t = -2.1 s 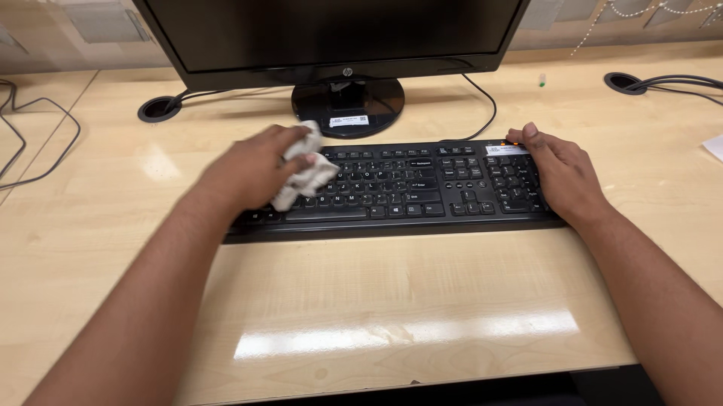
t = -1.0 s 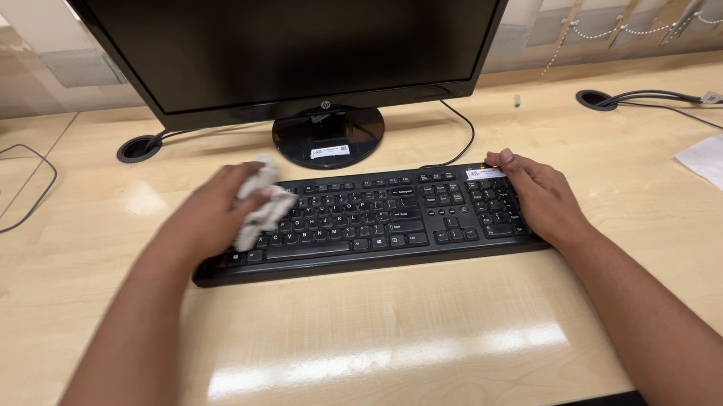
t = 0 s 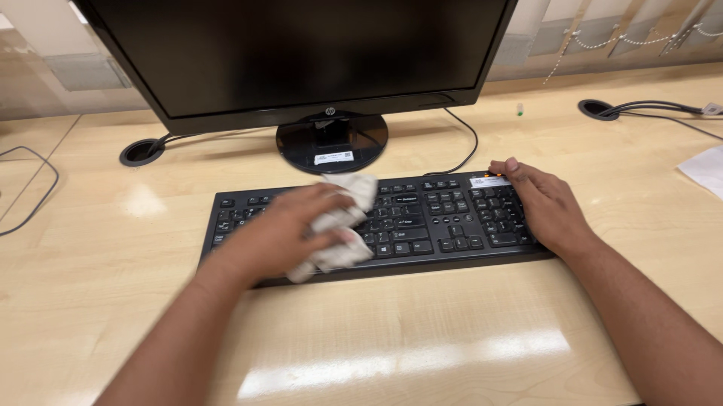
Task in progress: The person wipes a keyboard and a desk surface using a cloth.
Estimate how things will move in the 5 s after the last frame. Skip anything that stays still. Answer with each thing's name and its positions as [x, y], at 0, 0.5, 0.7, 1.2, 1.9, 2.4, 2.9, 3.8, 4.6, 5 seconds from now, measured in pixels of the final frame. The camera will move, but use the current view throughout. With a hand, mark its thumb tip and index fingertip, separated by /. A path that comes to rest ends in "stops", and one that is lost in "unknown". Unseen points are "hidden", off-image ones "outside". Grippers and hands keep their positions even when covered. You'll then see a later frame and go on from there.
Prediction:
crumpled white cloth: [341, 223] [370, 227] [289, 217] [327, 222] [287, 216] [343, 223] [345, 217] [243, 208] [278, 205] [382, 231]
left hand: [349, 234]/[348, 202] [372, 239]/[377, 206] [305, 219]/[305, 193] [334, 227]/[339, 203] [301, 209]/[305, 183] [340, 228]/[353, 200] [332, 244]/[348, 191] [255, 191]/[255, 171] [285, 205]/[283, 178] [385, 236]/[380, 204]

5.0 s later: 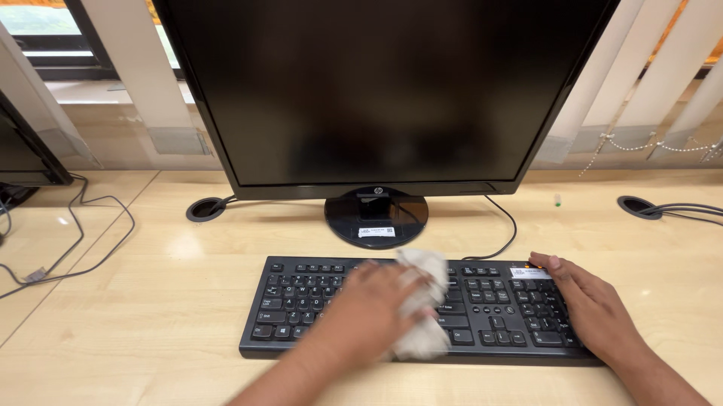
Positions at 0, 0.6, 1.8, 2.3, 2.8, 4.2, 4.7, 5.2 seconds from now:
crumpled white cloth: [421, 304] [478, 305] [482, 270] [447, 284] [453, 268] [475, 261] [444, 278] [507, 257]
left hand: [425, 311]/[420, 278] [482, 320]/[481, 285] [331, 249]/[322, 267] [334, 251]/[327, 269] [335, 253]/[325, 261] [329, 254]/[323, 263] stops
right hand: [552, 259]/[534, 262] [547, 258]/[533, 258] [485, 291]/[480, 257] [464, 305]/[456, 273] [466, 294]/[458, 266] [476, 280]/[485, 249] [438, 311]/[443, 271] [519, 271]/[515, 251]

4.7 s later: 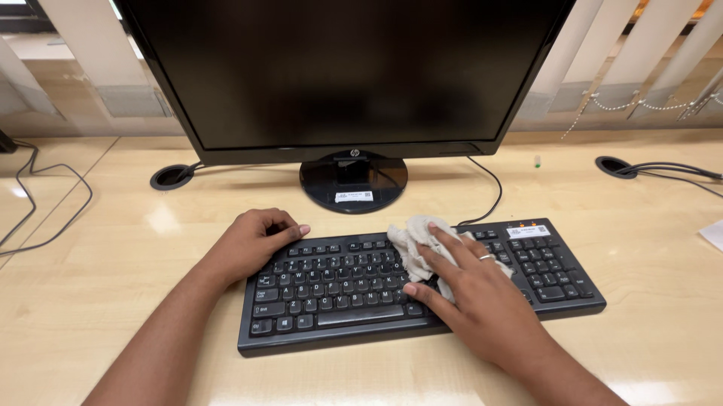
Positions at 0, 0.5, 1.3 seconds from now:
crumpled white cloth: [427, 249] [491, 225] [504, 233]
left hand: [306, 229]/[300, 243] [306, 229]/[299, 241] [306, 226]/[286, 249]
right hand: [421, 284]/[426, 242] [503, 240]/[499, 220] [509, 265]/[512, 243]

